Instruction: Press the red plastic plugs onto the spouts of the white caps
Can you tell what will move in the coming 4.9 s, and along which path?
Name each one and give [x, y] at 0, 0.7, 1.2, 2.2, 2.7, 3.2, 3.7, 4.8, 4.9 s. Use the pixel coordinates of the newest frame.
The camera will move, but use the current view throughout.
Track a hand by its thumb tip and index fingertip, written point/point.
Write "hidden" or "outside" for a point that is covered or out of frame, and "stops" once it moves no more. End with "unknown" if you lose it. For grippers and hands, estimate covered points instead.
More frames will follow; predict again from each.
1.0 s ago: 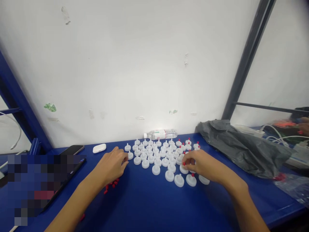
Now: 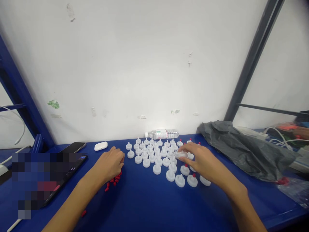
white spout cap: [181, 155] [160, 172] [162, 169] [159, 174] [167, 161] [188, 156] [184, 159] [183, 163] [183, 163]
red plastic plug: hidden [153, 165] [156, 165] [160, 162] [162, 160] [185, 155] hidden [184, 158] [184, 158]
left hand: [120, 162]/[120, 167] [155, 163]/[155, 165] [157, 161]/[155, 164] [157, 163]/[157, 180] [147, 156]/[148, 165] [132, 151]/[130, 157] [134, 152]/[131, 160] [120, 159]/[118, 161] [119, 160]/[118, 163]
right hand: [180, 156]/[178, 154] [162, 179]/[158, 177] [165, 175]/[162, 175] [161, 181]/[163, 182] [169, 166]/[162, 163] [185, 156]/[182, 157] [186, 157]/[183, 161] [179, 149]/[183, 157] unknown

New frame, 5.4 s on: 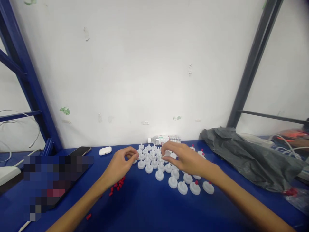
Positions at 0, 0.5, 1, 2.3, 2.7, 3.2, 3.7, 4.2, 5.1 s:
white spout cap: [168, 155] [149, 169] [151, 168] [183, 155] hidden hidden hidden hidden hidden
white spout cap: hidden hidden hidden hidden [178, 153] [165, 157] [158, 170] [154, 169] hidden
red plastic plug: [137, 153] [144, 164] [148, 167] hidden hidden hidden hidden hidden hidden
red plastic plug: hidden hidden hidden hidden hidden [141, 158] [150, 168] [149, 169] hidden
left hand: [139, 154]/[139, 158] [148, 161]/[147, 165] [148, 165]/[150, 174] [107, 165]/[107, 168] [116, 155]/[117, 157] [140, 161]/[142, 159] [148, 170]/[152, 170] [147, 170]/[149, 175] [119, 155]/[118, 158]
right hand: [165, 159]/[163, 158] [152, 174]/[151, 171] [157, 172]/[153, 173] [177, 152]/[182, 158] [176, 147]/[182, 156] [165, 159]/[161, 155] [157, 178]/[151, 167] [159, 174]/[156, 175] [178, 144]/[171, 139]

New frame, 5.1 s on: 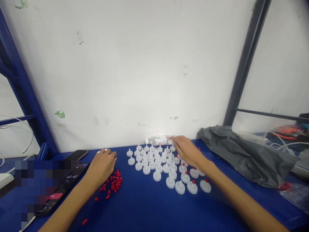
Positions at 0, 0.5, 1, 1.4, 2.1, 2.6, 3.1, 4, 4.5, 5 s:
white spout cap: hidden hidden [176, 152] [175, 153] [156, 173] [156, 170] [153, 170] [161, 158] hidden hidden
red plastic plug: hidden hidden hidden hidden [147, 168] [146, 169] [146, 172] [155, 157] hidden hidden
left hand: [116, 157]/[116, 160] [112, 163]/[112, 167] [118, 158]/[118, 162] [128, 158]/[129, 158] [145, 168]/[149, 170] [146, 170]/[149, 168] [143, 170]/[147, 179] [132, 157]/[135, 160] [121, 160]/[121, 165] [124, 158]/[125, 161]

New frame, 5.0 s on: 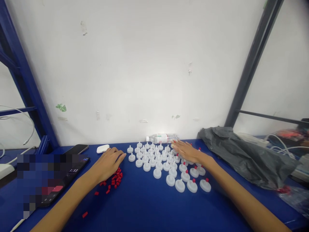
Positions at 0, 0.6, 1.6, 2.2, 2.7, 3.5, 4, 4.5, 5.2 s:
white spout cap: hidden hidden [177, 158] [175, 159] [171, 153] [160, 163] [157, 168] [156, 169] [168, 156]
red plastic plug: hidden hidden hidden hidden hidden [136, 156] [150, 169] [148, 169] [162, 155]
left hand: [125, 154]/[125, 157] [124, 153]/[120, 145] [123, 160]/[123, 162] [119, 162]/[119, 167] [119, 163]/[118, 168] [136, 156]/[138, 158] [150, 168]/[152, 169] [146, 167]/[149, 176] [135, 157]/[138, 157]

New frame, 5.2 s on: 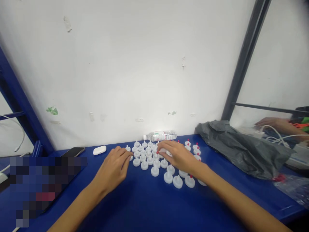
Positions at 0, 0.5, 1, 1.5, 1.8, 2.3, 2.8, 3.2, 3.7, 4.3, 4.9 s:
white spout cap: [164, 153] [177, 153] [176, 155] hidden hidden hidden hidden hidden hidden hidden hidden
white spout cap: [170, 169] [170, 169] [170, 169] [170, 169] [166, 163] [154, 172] [156, 170] [155, 168] [151, 171] [149, 173] [167, 153]
red plastic plug: [158, 153] [172, 155] hidden hidden hidden hidden hidden hidden hidden hidden hidden
red plastic plug: hidden hidden hidden [115, 156] [124, 155] [147, 168] [147, 168] [147, 167] hidden hidden [163, 152]
left hand: [131, 157]/[135, 157] [112, 161]/[113, 163] [114, 166]/[113, 170] [115, 160]/[114, 162] [124, 157]/[125, 158] [145, 168]/[149, 168] [147, 168]/[150, 169] [145, 168]/[149, 167] [145, 171]/[144, 182] [147, 169]/[145, 182] [119, 163]/[118, 167]
right hand: [160, 154]/[157, 151] [173, 157]/[173, 158] [173, 160]/[171, 158] [173, 170]/[169, 167] [167, 162]/[167, 163] [150, 185]/[152, 169] [150, 183]/[154, 167] [151, 178]/[152, 167] [150, 181]/[154, 178] [147, 182]/[152, 183] [162, 155]/[161, 155]

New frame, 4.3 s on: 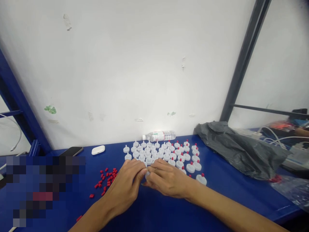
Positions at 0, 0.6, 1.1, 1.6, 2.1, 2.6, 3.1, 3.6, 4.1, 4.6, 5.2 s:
white spout cap: [148, 173] [166, 153] [168, 171] stops
white spout cap: [165, 181] [165, 181] [165, 181] [156, 164] [155, 172] [153, 167] [152, 168] [165, 176] [165, 179] stops
red plastic plug: hidden [162, 152] hidden hidden hidden hidden hidden hidden [169, 166] stops
red plastic plug: hidden hidden hidden [128, 153] [148, 170] [145, 169] [145, 168] [162, 175] [165, 174] stops
left hand: [146, 169]/[143, 182] [118, 163]/[116, 167] [116, 167]/[114, 172] [127, 155]/[131, 155] [148, 170]/[150, 173] [144, 168]/[147, 171] [147, 167]/[146, 178] [126, 154]/[128, 157] [123, 152]/[123, 144] [118, 152]/[120, 148] [111, 166]/[114, 169]
right hand: [146, 182]/[150, 183] [161, 155]/[160, 155] [166, 168]/[165, 165] [159, 164]/[156, 164] [149, 182]/[151, 168] [150, 177]/[151, 169] [150, 174]/[145, 168] [160, 185]/[160, 181] [168, 143]/[167, 145] [166, 146]/[172, 155] [165, 145]/[170, 151]

